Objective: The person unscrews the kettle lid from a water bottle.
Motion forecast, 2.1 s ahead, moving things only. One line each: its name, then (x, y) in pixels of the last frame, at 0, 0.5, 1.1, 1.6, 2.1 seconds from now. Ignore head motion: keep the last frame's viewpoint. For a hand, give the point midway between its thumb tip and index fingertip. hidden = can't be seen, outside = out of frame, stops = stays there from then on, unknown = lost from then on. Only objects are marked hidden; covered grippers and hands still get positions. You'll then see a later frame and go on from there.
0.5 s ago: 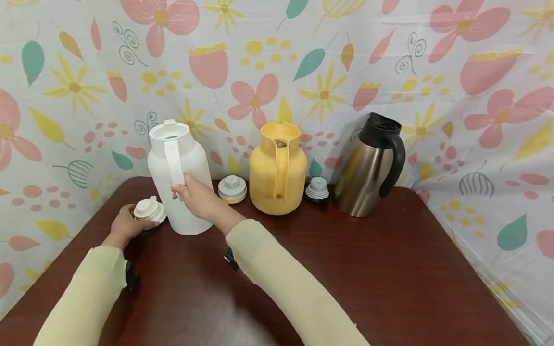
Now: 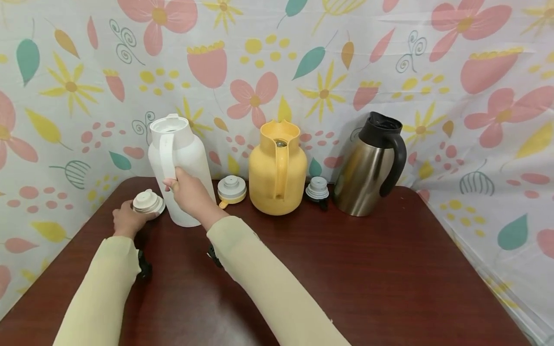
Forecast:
white screw lid: (148, 203) (152, 198) (153, 193) (154, 192) hidden

